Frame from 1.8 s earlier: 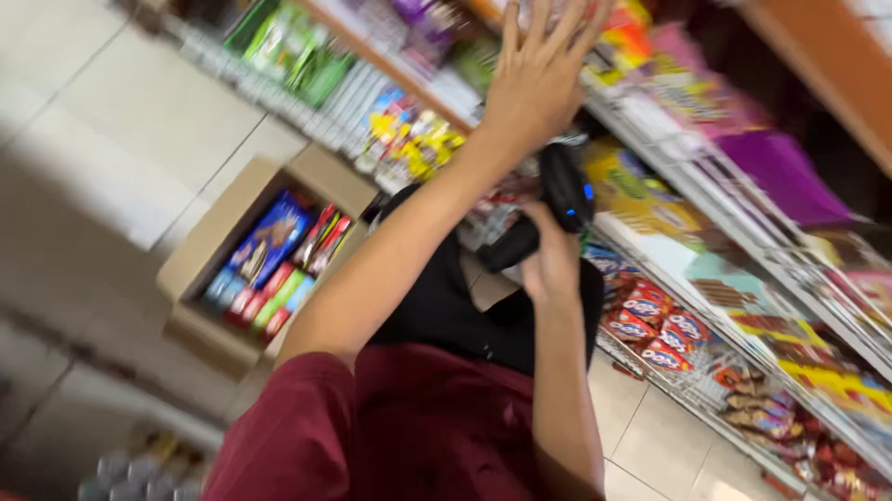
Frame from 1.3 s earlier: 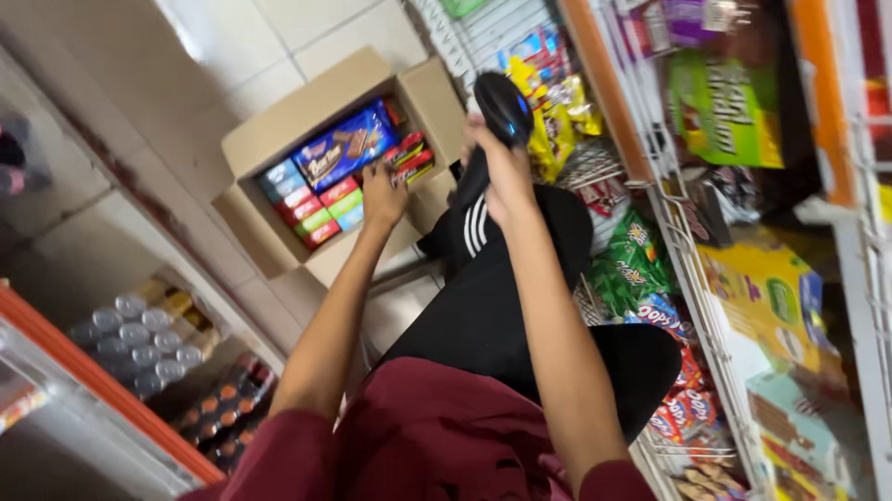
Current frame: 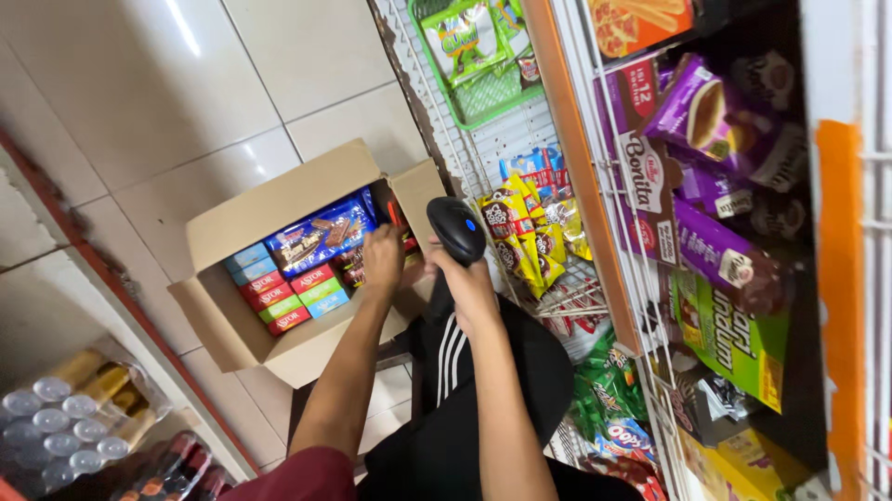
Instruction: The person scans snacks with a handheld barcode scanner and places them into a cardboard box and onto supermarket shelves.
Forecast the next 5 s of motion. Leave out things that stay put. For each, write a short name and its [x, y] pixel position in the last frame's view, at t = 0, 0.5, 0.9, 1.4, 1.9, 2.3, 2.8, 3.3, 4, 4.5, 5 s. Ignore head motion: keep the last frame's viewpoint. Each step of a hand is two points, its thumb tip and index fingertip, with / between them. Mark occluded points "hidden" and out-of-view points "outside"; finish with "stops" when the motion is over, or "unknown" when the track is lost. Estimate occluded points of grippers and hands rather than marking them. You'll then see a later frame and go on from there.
black handheld barcode scanner: [454, 232] [477, 266] [512, 454] outside outside outside outside outside outside outside outside
red Snaps snack packet: [394, 216] [365, 259] [407, 320] [415, 373] outside outside outside outside outside outside outside
left hand: [396, 237]/[401, 230] [349, 271]/[344, 267] [341, 334]/[350, 320] [342, 386]/[357, 377] outside outside outside outside outside outside outside
right hand: [429, 253]/[429, 242] [455, 274]/[452, 272] [478, 477]/[478, 466] outside outside/[581, 493] outside outside outside outside outside outside

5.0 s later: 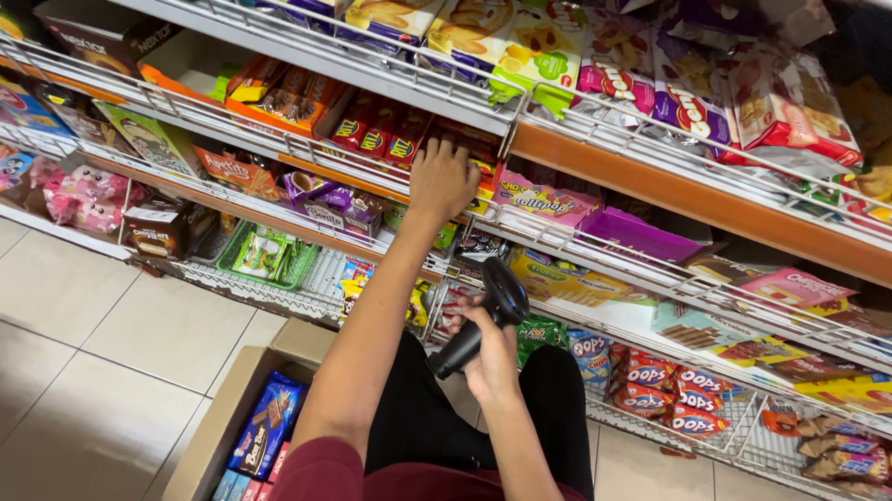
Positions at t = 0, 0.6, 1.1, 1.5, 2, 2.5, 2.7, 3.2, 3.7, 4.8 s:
black handheld barcode scanner: [502, 296] [508, 265] [476, 180] [476, 183] [478, 189] [492, 228] [489, 237] [483, 244] [449, 302] [351, 387]
open cardboard box of Astor and Bon Bon snacks: [258, 424] [258, 424] [258, 424] [258, 424] [258, 424] [258, 424] [258, 424] [258, 424] [258, 424] [288, 438]
red Snaps snack packet: [474, 157] [478, 158] hidden hidden hidden [481, 167] [484, 173] [474, 174] [457, 169] hidden
left hand: [474, 165]/[461, 156] [474, 170]/[458, 149] [460, 163]/[459, 134] [455, 169]/[456, 147] [463, 152]/[462, 128] [489, 165]/[460, 143] [490, 160]/[468, 132] [481, 158]/[476, 133] [302, 344]/[305, 336] outside
right hand: [468, 309]/[476, 301] [473, 281]/[480, 267] [464, 207]/[482, 175] [462, 207]/[476, 190] [464, 213]/[479, 200] [465, 248]/[467, 244] [461, 257]/[464, 253] [456, 264]/[458, 262] [432, 321]/[431, 318] [370, 387]/[349, 377]

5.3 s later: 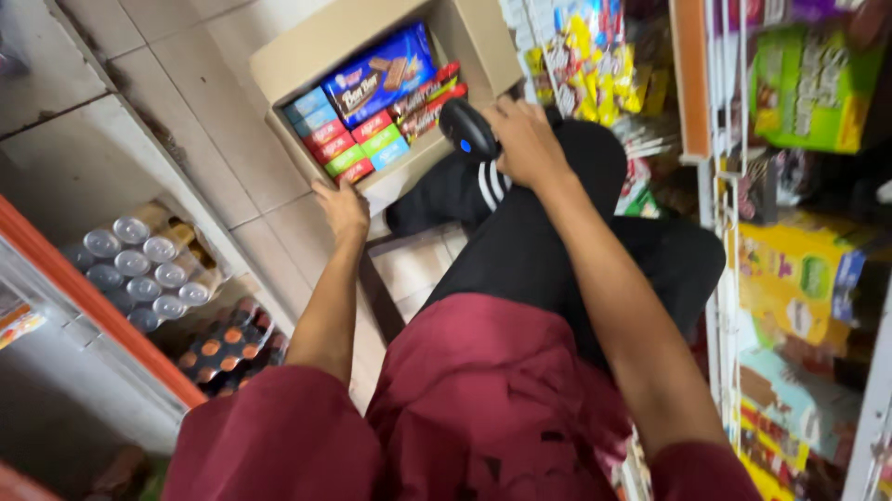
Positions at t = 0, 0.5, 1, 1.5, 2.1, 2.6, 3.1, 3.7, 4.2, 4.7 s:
black handheld barcode scanner: [468, 131] [522, 69] [484, 104] [454, 68] [484, 53] [492, 69] [515, 46] [465, 258] [429, 330] [407, 382]
open cardboard box of Astor and Bon Bon snacks: [383, 100] [379, 95] [394, 76] [356, 45] [363, 1] [366, 57] [374, 48] [311, 180] [352, 164] [423, 182]
left hand: [361, 200]/[349, 186] [345, 191]/[338, 180] [347, 171]/[328, 155] [335, 151]/[307, 132] [319, 145]/[294, 133] [279, 92]/[237, 49] [265, 96]/[267, 65] [199, 136]/[215, 112] [280, 17]/[322, 13] [416, 2]/[449, 23]
right hand: [505, 149]/[485, 114] [543, 105]/[535, 82] [485, 129]/[487, 121] [462, 96]/[461, 72] [478, 76]/[491, 67] [477, 81]/[486, 85] [487, 66]/[497, 62] [432, 252]/[434, 256] [396, 324]/[404, 324] [379, 370]/[386, 374]

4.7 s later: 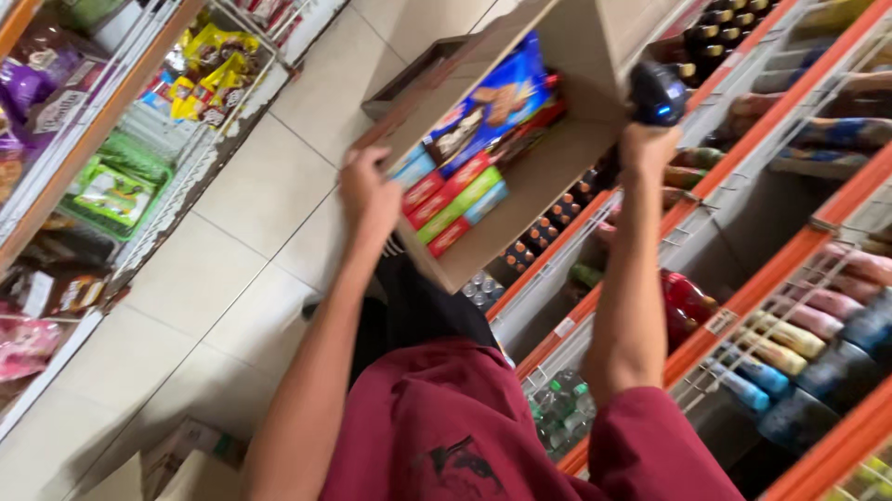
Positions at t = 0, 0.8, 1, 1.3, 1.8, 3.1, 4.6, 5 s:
black handheld barcode scanner: [655, 95] [575, 179] [573, 174] [560, 207] [573, 181] [517, 227] [350, 352] [335, 336]
open cardboard box of Astor and Bon Bon snacks: [488, 139] [502, 156] [490, 157] [492, 176] [512, 156] [441, 218] [226, 360] [203, 350]
left hand: [385, 180]/[385, 155] [409, 150]/[403, 138] [405, 158]/[404, 143] [386, 195]/[388, 172] [414, 170]/[413, 146] [348, 251]/[342, 230] [126, 444]/[79, 421] [159, 416]/[69, 395]
right hand: [644, 123]/[647, 116] [550, 188]/[568, 186] [550, 183]/[562, 184] [535, 210]/[543, 215] [547, 185]/[563, 185] [491, 239]/[500, 243] [315, 366]/[340, 352] [293, 350]/[324, 330]

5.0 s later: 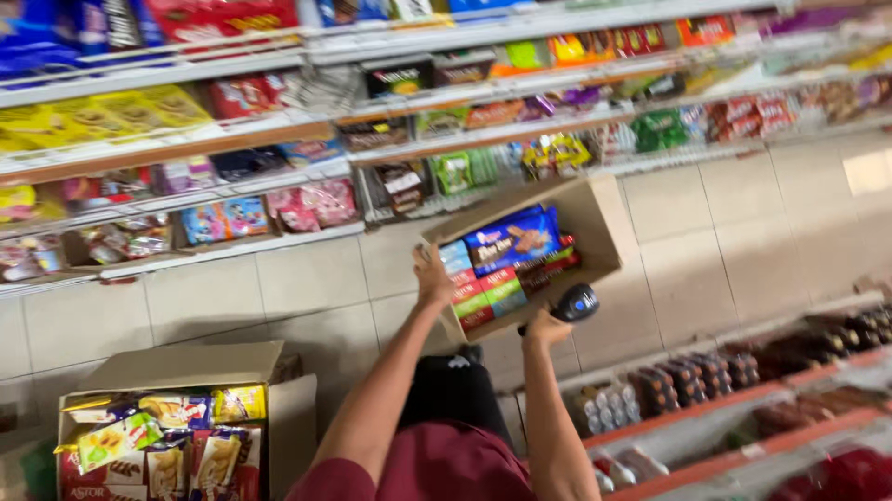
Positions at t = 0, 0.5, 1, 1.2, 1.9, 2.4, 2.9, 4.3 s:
black handheld barcode scanner: [573, 303] [593, 254] [580, 260] [579, 256] [538, 245] [498, 267] [507, 274] [488, 328]
open cardboard box of Astor and Bon Bon snacks: [519, 260] [497, 267] [474, 283] [473, 278] [434, 272] [387, 287] [371, 302] [327, 330]
left hand: [448, 282]/[434, 238] [430, 276]/[413, 233] [424, 278]/[391, 242] [409, 289]/[378, 251] [366, 300]/[349, 275] [327, 322]/[318, 301] [341, 347]/[320, 327] [273, 345]/[248, 322]
right hand: [544, 297]/[562, 298] [578, 270]/[610, 251] [575, 285]/[589, 261] [576, 276]/[588, 250] [546, 273]/[549, 244] [503, 294]/[503, 266] [501, 298]/[507, 281] [485, 357]/[488, 341]

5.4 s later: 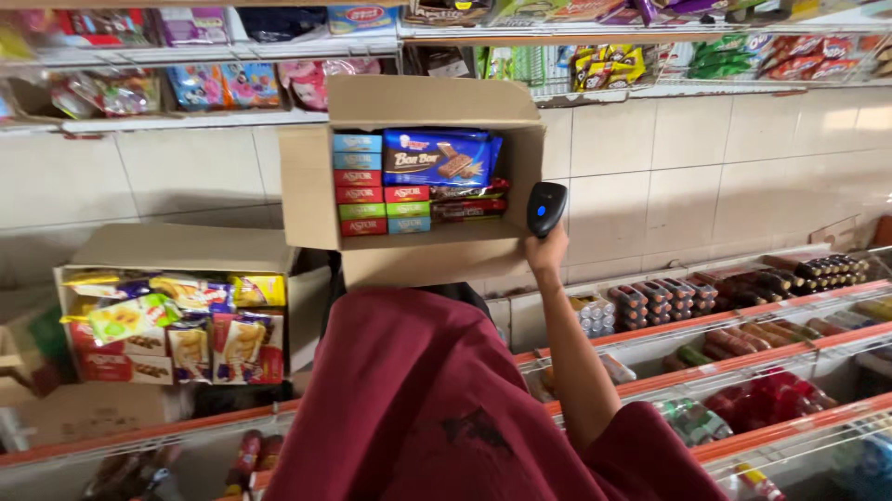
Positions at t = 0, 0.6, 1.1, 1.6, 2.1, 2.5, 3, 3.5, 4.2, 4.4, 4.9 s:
black handheld barcode scanner: [545, 207] [569, 207] [558, 214] [590, 215] [451, 297] [321, 347] [423, 188] [399, 172] [384, 202] stops
open cardboard box of Astor and Bon Bon snacks: [432, 181] [466, 164] stops
blue Bon Bon biscuit pack: [438, 157] [487, 141] [478, 153] [488, 167] [334, 217] [296, 214] [258, 220] [211, 211] [244, 217] [300, 237] [207, 216]
white checked cloth: hidden hidden hidden hidden hidden hidden outside outside outside [199, 149] [142, 277]
left hand: [317, 158]/[285, 113] [483, 180]/[500, 133] [457, 178]/[490, 131] [462, 178]/[485, 159] [294, 198]/[373, 188] [252, 176]/[337, 184] [251, 207]/[292, 197] [203, 203]/[236, 175] [243, 212]/[294, 190] [280, 196]/[327, 188] [181, 207]/[226, 156]
right hand: [539, 231]/[546, 215] [548, 240]/[551, 231] [516, 243]/[517, 242] [549, 251]/[549, 234] [486, 297]/[485, 250] [399, 337]/[397, 298] [447, 219]/[454, 181] [446, 187]/[440, 146] outside [287, 202]/[295, 163] [202, 260]/[164, 238]

